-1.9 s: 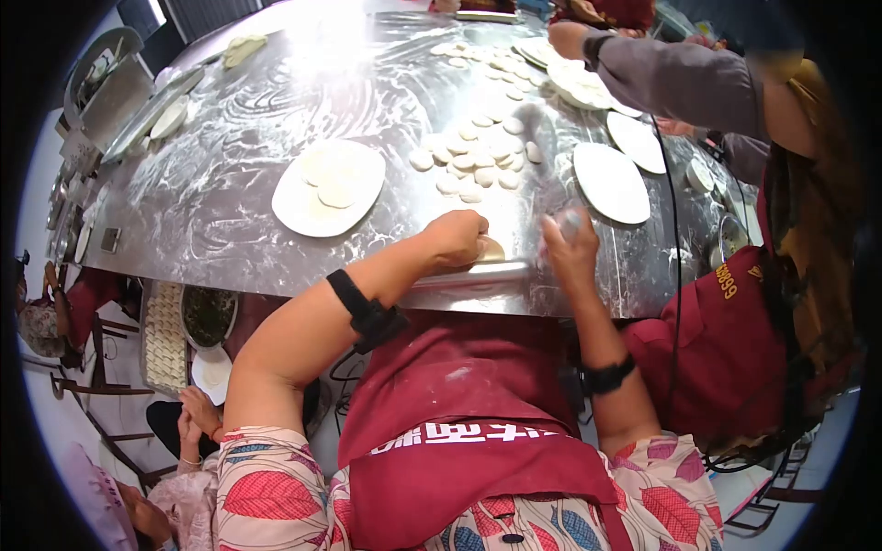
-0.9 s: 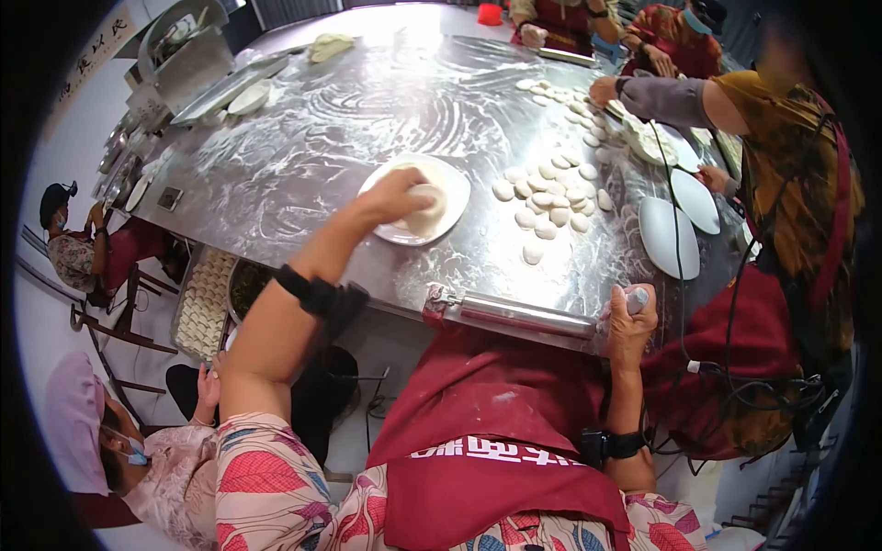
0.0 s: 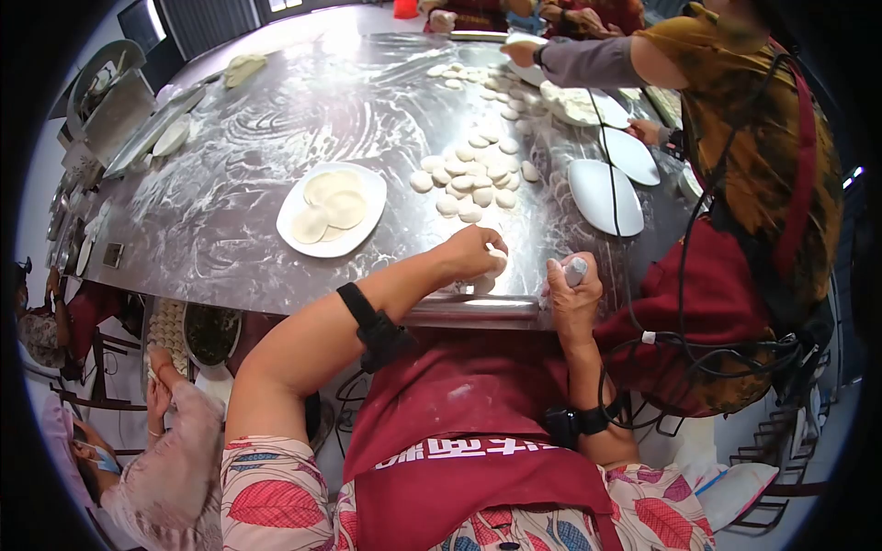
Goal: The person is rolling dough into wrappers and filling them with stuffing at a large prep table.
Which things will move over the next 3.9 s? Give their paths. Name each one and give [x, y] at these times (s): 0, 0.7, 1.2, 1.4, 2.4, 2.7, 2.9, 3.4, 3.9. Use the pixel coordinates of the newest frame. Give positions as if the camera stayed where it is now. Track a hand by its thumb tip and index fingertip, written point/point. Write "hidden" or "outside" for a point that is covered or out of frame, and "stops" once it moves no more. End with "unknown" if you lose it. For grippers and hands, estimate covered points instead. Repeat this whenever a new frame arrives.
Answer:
steel dough roller with handle: [485, 309] [472, 287] [470, 289] [469, 314] [468, 299] [474, 306] [469, 279] stops
round dough wrapper: [492, 263] [476, 275] [480, 283] [481, 286] [485, 277] [483, 278] [487, 263] [487, 270] [484, 282]
left hand: [498, 264]/[494, 256] [475, 268]/[474, 260] [483, 270]/[481, 264] [471, 273]/[468, 268] [473, 272]/[471, 269] [474, 263]/[469, 260] [477, 260]/[471, 255] [482, 256]/[476, 254] [483, 253]/[477, 252]
right hand: [552, 261]/[561, 269] [538, 229]/[551, 228] [540, 230]/[552, 236] [550, 266]/[561, 271] [544, 247]/[555, 253] [549, 258]/[561, 260] [531, 216]/[544, 214] [532, 213]/[545, 216] [528, 210]/[541, 210]

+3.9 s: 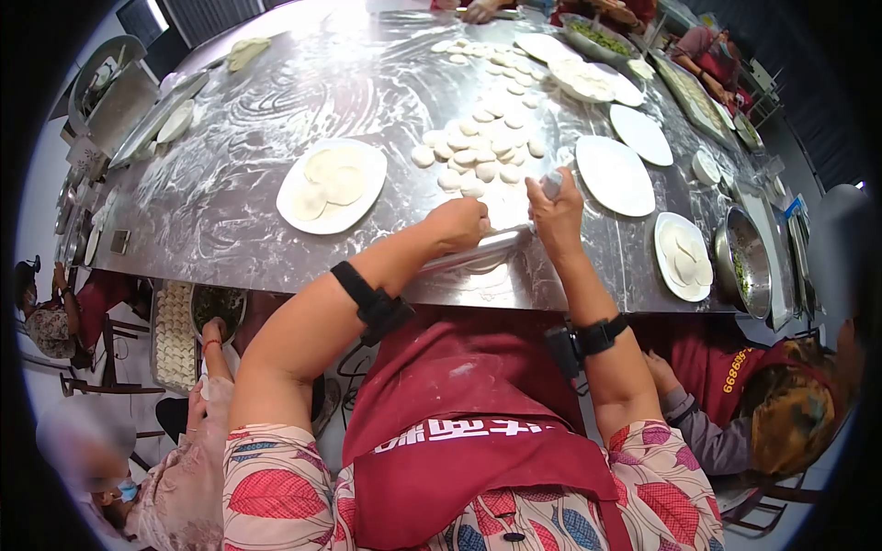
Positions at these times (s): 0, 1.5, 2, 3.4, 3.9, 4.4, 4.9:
steel dough roller with handle: [470, 252] [462, 281] [468, 284] [472, 286] [472, 285] [470, 272] [468, 262]
round dough wrapper: [485, 259] [337, 177] [317, 180] stops
round dough wrapper: hidden [444, 180] [453, 184] [474, 253] [482, 257] [486, 253] [488, 245]
left hand: [484, 229]/[479, 227] [325, 154]/[318, 152] [452, 178]/[436, 169] [471, 238]/[472, 235] [477, 247]/[471, 249] [480, 249]/[473, 246] [477, 240]/[474, 237]
right hand: [531, 184]/[545, 185] [552, 236]/[564, 241] [553, 239]/[565, 244] [553, 242]/[563, 243] [552, 238]/[562, 240] [548, 214]/[560, 218] [540, 197]/[554, 198]

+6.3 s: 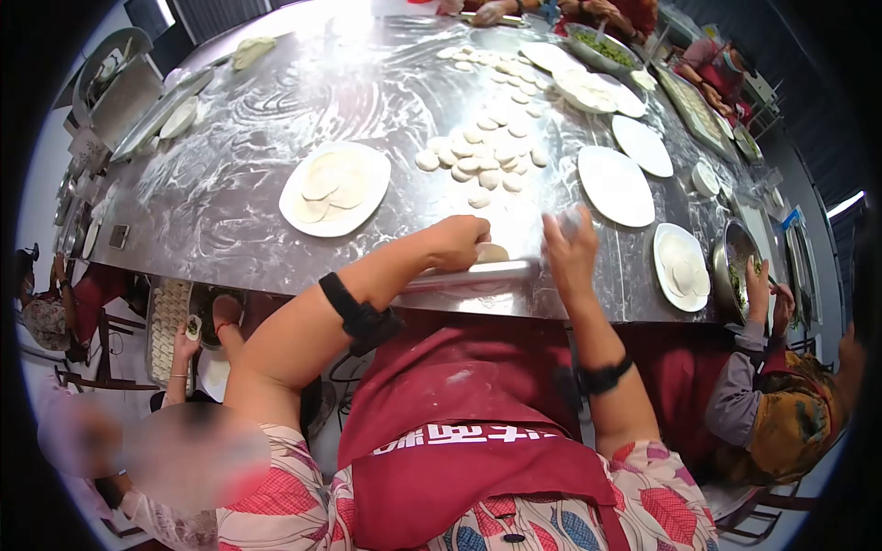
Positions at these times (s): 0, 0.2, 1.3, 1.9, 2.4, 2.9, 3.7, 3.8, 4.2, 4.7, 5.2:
steel dough roller with handle: [471, 274] [469, 268] [481, 295] [477, 271] [479, 264] [478, 277] [474, 270] [473, 291] [472, 294] [479, 285] [474, 275]
round dough wrapper: [491, 255] [491, 250] [363, 177] stops
round dough wrapper: [478, 198] [478, 198] [483, 201] [492, 254] [492, 256] [493, 254] [490, 251] [483, 258] [487, 261] [496, 261] [497, 255]
left hand: [483, 247]/[479, 245] [486, 247]/[479, 242] [489, 204]/[475, 191] [490, 249]/[489, 247] [494, 249]/[490, 245] [484, 248]/[483, 245] [475, 244]/[475, 240] [473, 249]/[473, 249] [477, 250]/[475, 251] [487, 254]/[485, 251] [486, 251]/[486, 246]
right hand: [546, 217]/[560, 220] [545, 211]/[556, 212] [556, 256]/[570, 262] [547, 215]/[558, 218] [542, 207]/[554, 208] [548, 226]/[561, 228] [547, 213]/[560, 214] [554, 243]/[566, 243] [554, 245]/[565, 244] [551, 241]/[565, 242] [547, 218]/[561, 220]

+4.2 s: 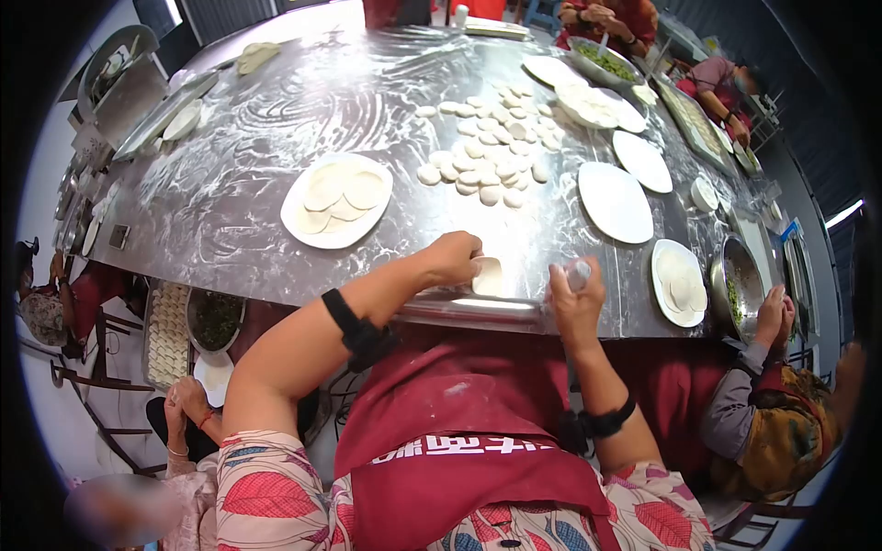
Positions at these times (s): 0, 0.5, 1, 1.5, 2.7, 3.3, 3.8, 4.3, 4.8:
steel dough roller with handle: [471, 310] [478, 301] [473, 290] [472, 284] [462, 307] [468, 311] [474, 297] [483, 283] [479, 283]
round dough wrapper: [487, 277] [495, 277] [496, 271] [494, 265] [327, 192] [326, 199] stops
round dough wrapper: [429, 175] [429, 175] [429, 175] [429, 175] [429, 175] [446, 208] [478, 269] [493, 267] [493, 267]
left hand: [477, 266]/[475, 266] [487, 270]/[484, 267] [486, 267]/[485, 262] [487, 261]/[485, 259] [341, 169]/[332, 156] [445, 211]/[432, 188] [475, 264]/[476, 254] [488, 262]/[483, 258] [486, 263]/[478, 260]
right hand: [554, 263]/[564, 262] [551, 259]/[564, 259] [547, 236]/[560, 237] [542, 221]/[557, 222] [557, 268]/[568, 275] [558, 276]/[569, 279] [551, 248]/[564, 249] [543, 227]/[555, 227] [543, 225]/[557, 223]

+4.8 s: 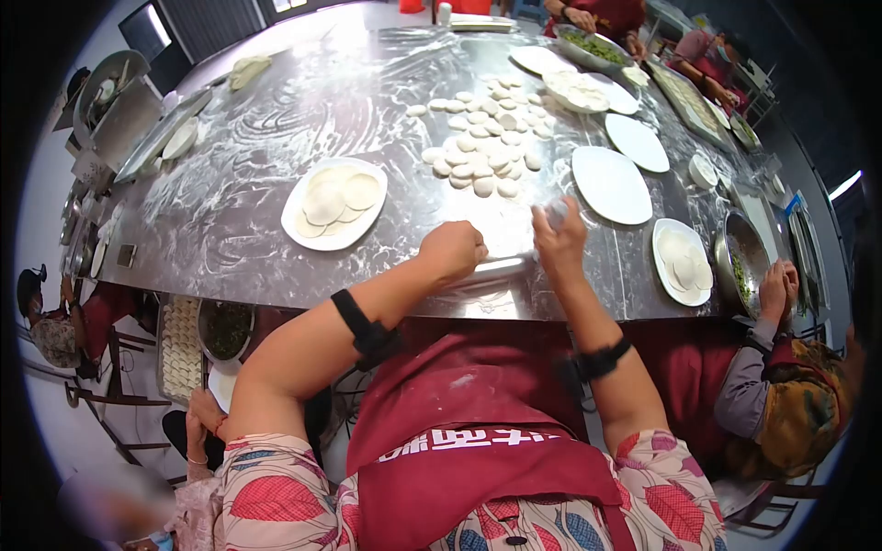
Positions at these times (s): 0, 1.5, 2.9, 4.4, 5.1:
steel dough roller with handle: [477, 273] [470, 268] [475, 270] [461, 296] [470, 300]
round dough wrapper: [489, 256] [491, 251] [499, 251] [335, 202] [327, 199]
round dough wrapper: hidden hidden hidden [431, 154] [426, 210]
small round dough piece: hidden hidden hidden [440, 168] [452, 194]
left hand: [482, 253]/[475, 251] [488, 245]/[481, 245] [492, 247]/[488, 243] [331, 193]/[321, 176] [440, 193]/[437, 187]
right hand: [536, 211]/[550, 208] [530, 200]/[545, 198] [534, 207]/[550, 202] [550, 250]/[562, 255] [551, 257]/[566, 260]

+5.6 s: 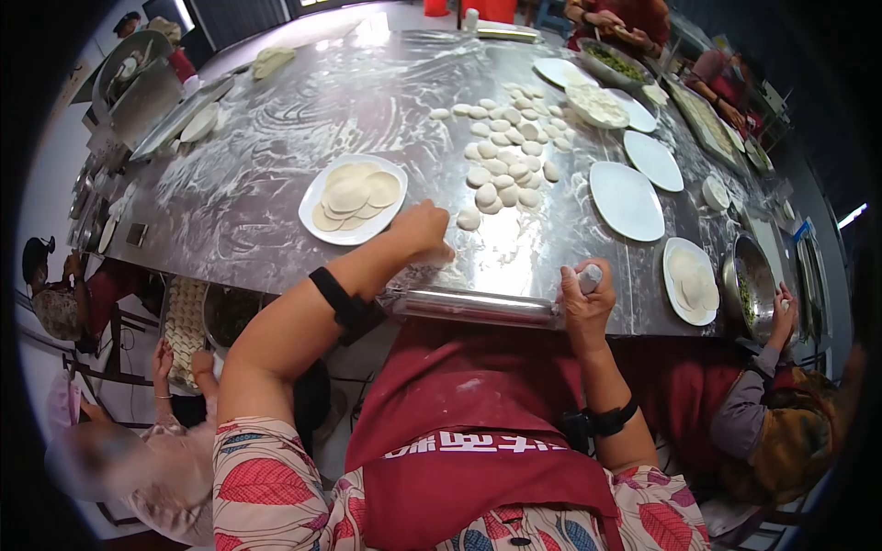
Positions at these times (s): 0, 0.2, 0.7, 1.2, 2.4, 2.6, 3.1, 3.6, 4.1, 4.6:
steel dough roller with handle: [480, 307] [477, 307] [493, 286] [485, 306] [487, 281] [486, 291] [488, 277] [487, 272] [484, 268] [474, 304]
round dough wrapper: [438, 256] [448, 266] [501, 270] [498, 278] [502, 262] [500, 267] [508, 261] [508, 258] [496, 256] [435, 231]
left hand: [448, 254]/[441, 226] [459, 261]/[451, 241] [502, 263]/[503, 255] [490, 262]/[487, 258] [495, 258]/[490, 254] [488, 264]/[484, 263] [499, 262]/[493, 259] [501, 251]/[495, 248] [492, 251]/[490, 247] [432, 212]/[432, 205]
right hand: [565, 270]/[578, 273] [565, 272]/[578, 275] [556, 231]/[566, 234] [564, 263]/[576, 255] [555, 230]/[573, 221] [560, 248]/[577, 243] [553, 223]/[571, 219] [549, 214]/[567, 208] [546, 205]/[564, 200] [566, 268]/[578, 271]

